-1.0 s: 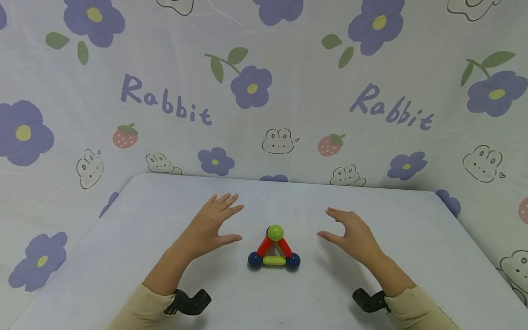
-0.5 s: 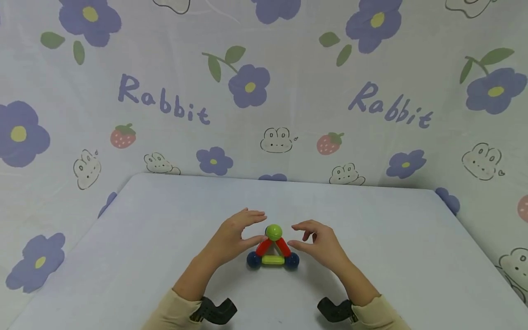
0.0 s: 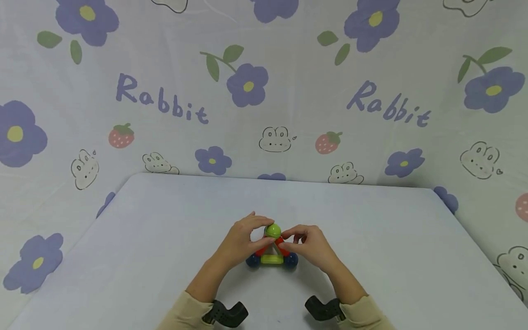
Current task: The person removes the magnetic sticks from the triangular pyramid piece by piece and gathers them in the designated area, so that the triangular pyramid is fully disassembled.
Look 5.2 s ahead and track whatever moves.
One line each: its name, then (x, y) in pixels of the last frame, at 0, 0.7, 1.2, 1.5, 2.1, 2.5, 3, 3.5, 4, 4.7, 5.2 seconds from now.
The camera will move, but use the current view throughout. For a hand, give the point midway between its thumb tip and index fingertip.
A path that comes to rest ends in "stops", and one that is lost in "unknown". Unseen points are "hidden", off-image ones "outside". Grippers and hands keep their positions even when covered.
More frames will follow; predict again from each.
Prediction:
green magnetic ball: (274, 231) (274, 232) (274, 232) (274, 231) (273, 232) (273, 231) (263, 227) (254, 226) (240, 228) (236, 242) (239, 249)
red magnetic stick: (262, 250) (262, 251) (263, 251) (263, 251) (261, 251) (261, 251) (260, 248) (255, 247) (248, 246) (251, 254) (256, 258)
red magnetic stick: hidden hidden hidden hidden hidden hidden hidden (263, 230) (253, 231) (252, 237) (255, 241)
left hand: (278, 226) (280, 226) (280, 226) (280, 226) (279, 226) (278, 225) (270, 221) (261, 220) (249, 222) (245, 235) (248, 243)
right hand: (283, 234) (280, 235) (280, 235) (280, 234) (280, 234) (280, 234) (282, 233) (294, 231) (311, 231) (322, 238) (325, 241)

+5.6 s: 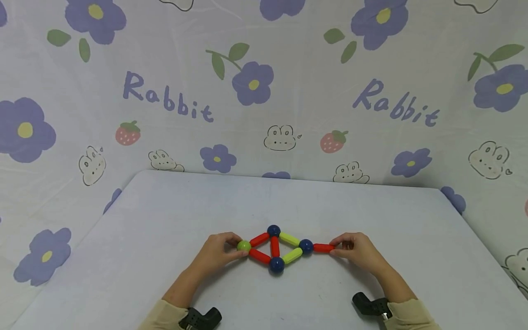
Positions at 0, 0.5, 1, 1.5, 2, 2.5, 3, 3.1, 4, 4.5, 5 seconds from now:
right hand: (328, 242) (329, 240) (327, 235) (315, 231) (298, 232) (279, 239) (268, 243) (266, 244) (259, 247) (259, 249) (260, 253)

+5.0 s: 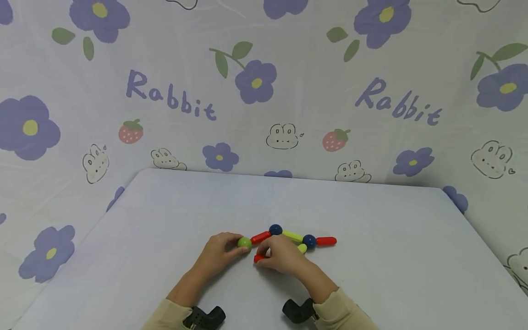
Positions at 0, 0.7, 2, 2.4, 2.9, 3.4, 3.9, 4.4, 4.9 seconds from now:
green magnetic ball: (244, 244) (244, 243) (245, 243) (244, 244) (244, 243) (244, 243) (244, 244) (237, 240) (239, 233)
red magnetic stick: (260, 259) (262, 269) (265, 270) (265, 270) (265, 270) (265, 270) (266, 272) (268, 270) (270, 274)
left hand: (252, 237) (252, 237) (252, 237) (253, 237) (253, 237) (252, 236) (252, 238) (246, 234) (247, 227)
right hand: (262, 251) (262, 262) (263, 233) (260, 234) (259, 234) (259, 234) (260, 236) (265, 235) (265, 238)

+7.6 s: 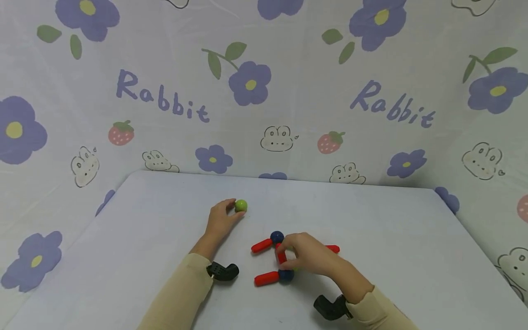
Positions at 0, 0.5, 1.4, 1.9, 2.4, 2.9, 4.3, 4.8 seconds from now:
red magnetic stick: (266, 279) (266, 279) (266, 279) (266, 277) (266, 277) (267, 278) (266, 277) (253, 270)
left hand: (247, 202) (244, 206) (262, 240) (274, 263) (273, 268) (273, 268) (271, 268) (260, 261)
right hand: (282, 252) (285, 263) stops

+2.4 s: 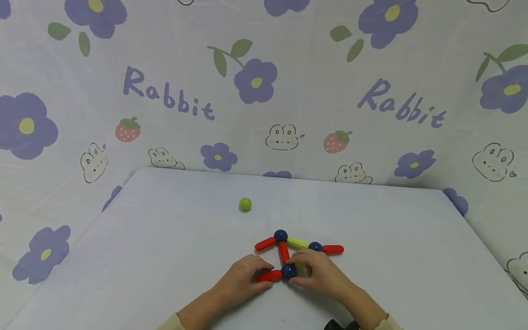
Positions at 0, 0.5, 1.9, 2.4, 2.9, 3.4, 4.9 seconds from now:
red magnetic stick: (270, 276) (270, 276) (270, 276) (257, 269) (236, 248) (208, 220) (202, 220)
left hand: (277, 267) (277, 267) (275, 267) (264, 260) (242, 241) (216, 216) (248, 223)

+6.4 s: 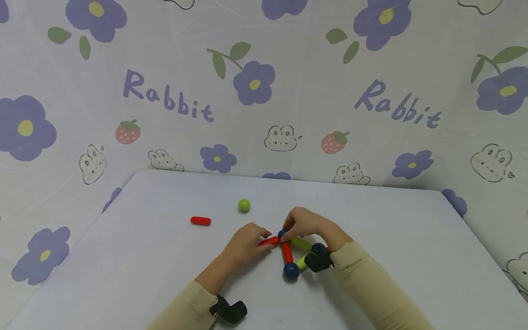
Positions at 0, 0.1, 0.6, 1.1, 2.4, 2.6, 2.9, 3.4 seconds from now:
red magnetic stick: (269, 242) (269, 241) (271, 241) (268, 241) (205, 233) (200, 231) stops
left hand: (276, 234) (276, 233) (276, 236) (273, 236) (217, 227) (212, 227) stops

